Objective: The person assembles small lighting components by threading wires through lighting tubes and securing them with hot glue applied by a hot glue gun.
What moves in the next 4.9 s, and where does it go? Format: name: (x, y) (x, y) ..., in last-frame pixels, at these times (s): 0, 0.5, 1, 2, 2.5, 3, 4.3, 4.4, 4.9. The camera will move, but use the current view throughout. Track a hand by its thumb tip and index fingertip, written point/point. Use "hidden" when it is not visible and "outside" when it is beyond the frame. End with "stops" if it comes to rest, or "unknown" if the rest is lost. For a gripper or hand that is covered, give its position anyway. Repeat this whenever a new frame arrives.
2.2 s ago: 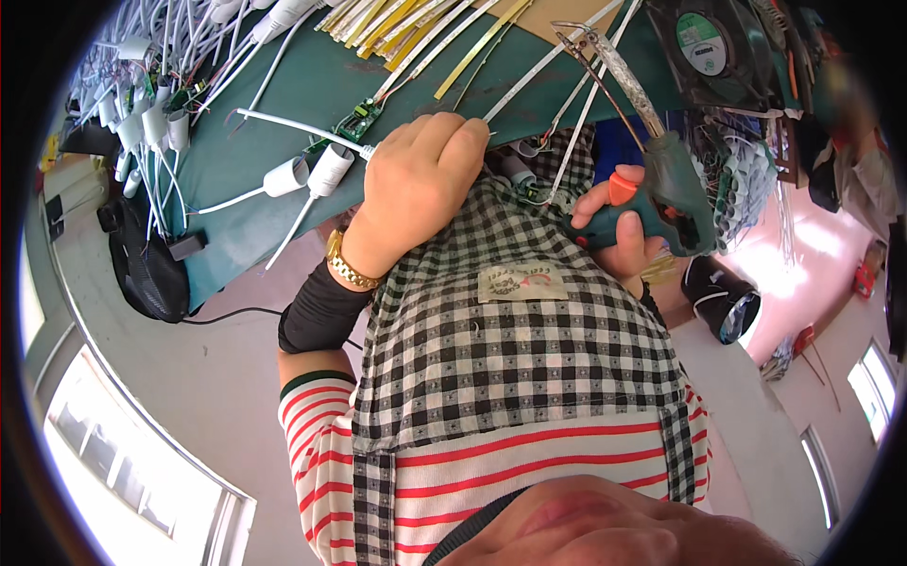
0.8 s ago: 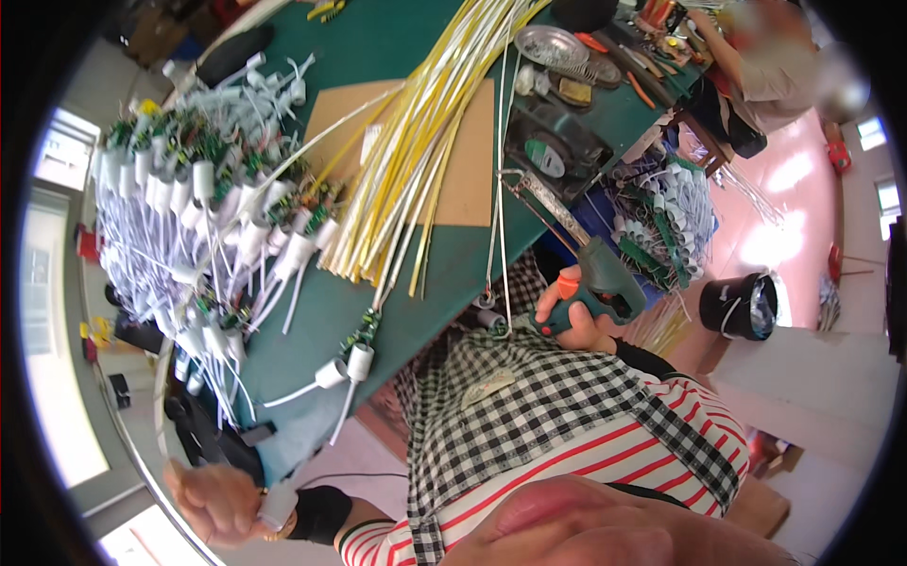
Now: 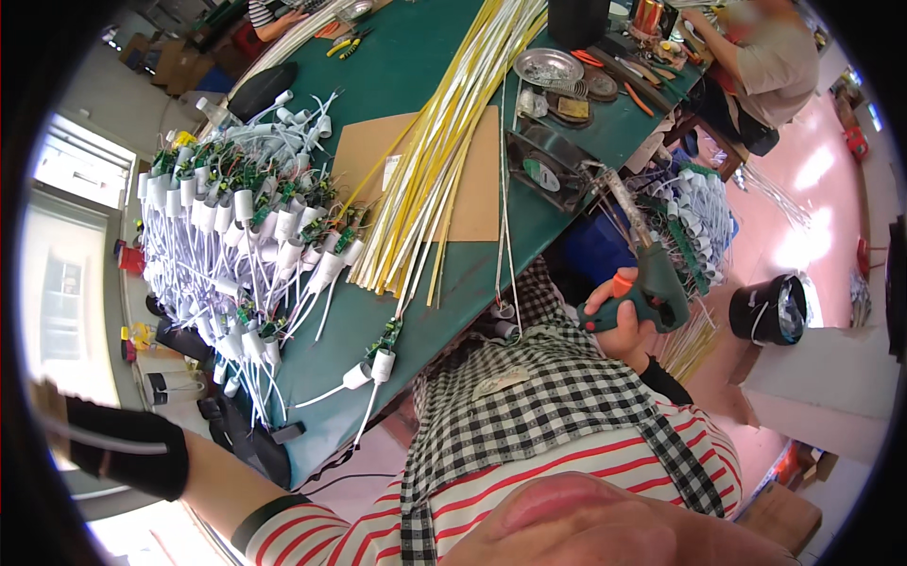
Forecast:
dark green soldering gun with orange trigger: (656, 279) (675, 298) (659, 273) (606, 272) (595, 271) (593, 266) (573, 312) (573, 312) (581, 315)
white end cap with cable and circuit board: (325, 283) (366, 165) (400, 315) (408, 328) (411, 334) (402, 335) (392, 337) stops
long white LED strip: (364, 76) (395, 25) (497, 166) (454, 170) (454, 247) stops
right hand: (626, 305)/(621, 267) (645, 313)/(642, 281) (632, 301)/(626, 269) (585, 309)/(573, 275) (577, 309)/(565, 279) (575, 302)/(563, 273) (559, 347)/(549, 336) stops

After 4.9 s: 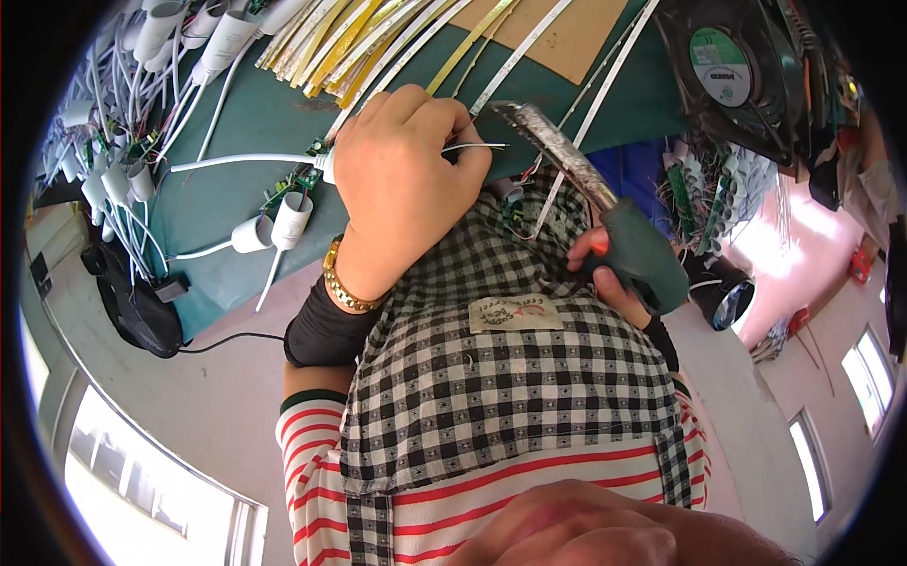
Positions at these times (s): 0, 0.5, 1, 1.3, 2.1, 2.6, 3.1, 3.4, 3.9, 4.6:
dark green soldering gun with orange trigger: (638, 246) (636, 244) (663, 248) (680, 242) (680, 233) (685, 238) (665, 232) (669, 226) stops
white end cap with cable and circuit board: (330, 166) (330, 165) (328, 165) (331, 164) (325, 163) (322, 166) (313, 174) (320, 171) (310, 175) (310, 176)
left hand: (461, 137)/(456, 135) (459, 133)/(455, 135) (461, 139)/(458, 134) (464, 135)/(459, 133) (457, 130)/(449, 133) (469, 147)/(464, 125) (447, 130)/(445, 123) (457, 163)/(457, 151) (434, 157)/(426, 151) (428, 146)/(425, 148)
right hand: (594, 275)/(583, 246) (592, 280)/(580, 248) (601, 275)/(597, 230) (631, 271)/(638, 216) (630, 257)/(642, 211) (633, 259)/(645, 214) (615, 268)/(617, 205) (619, 262)/(621, 197) (622, 253)/(619, 186) (617, 259)/(614, 196)

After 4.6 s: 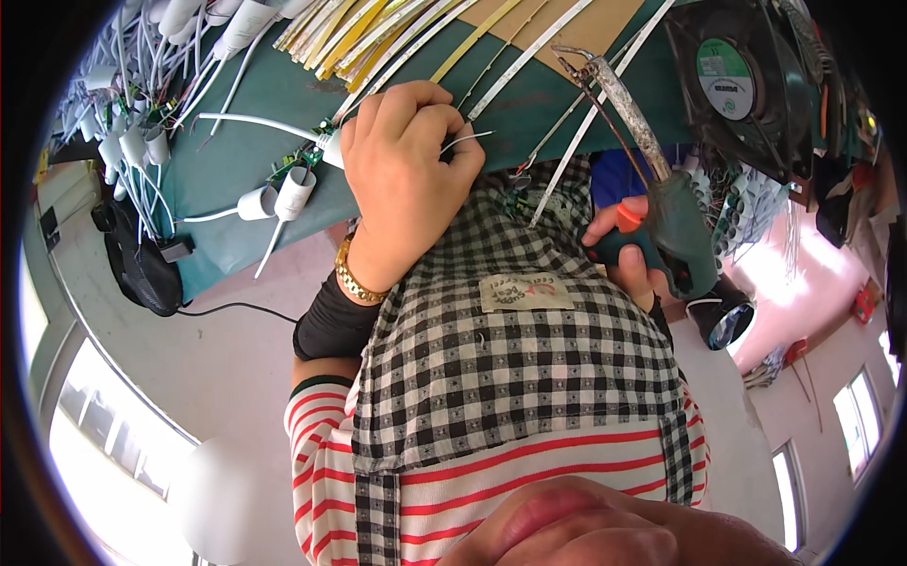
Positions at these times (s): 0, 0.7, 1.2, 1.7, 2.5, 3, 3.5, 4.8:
dark green soldering gun with orange trigger: (677, 222) (635, 229) (682, 230) (676, 237) (670, 232) (655, 236) (633, 226) (675, 249)
white end cap with cable and circuit board: (335, 147) (332, 147) (331, 148) (333, 146) (331, 144) (335, 144) (337, 142) (348, 132)
left hand: (453, 130)/(451, 131) (452, 129)/(446, 131) (450, 131)/(444, 134) (451, 126)/(445, 128) (464, 126)/(458, 114) (459, 119)/(457, 117) (463, 119)/(458, 118) (473, 109)/(468, 108)
right hand: (627, 256)/(628, 196) (601, 267)/(592, 226) (625, 258)/(625, 208) (627, 268)/(628, 212) (615, 264)/(614, 212) (610, 265)/(600, 218) (589, 256)/(585, 233) (621, 250)/(634, 209)

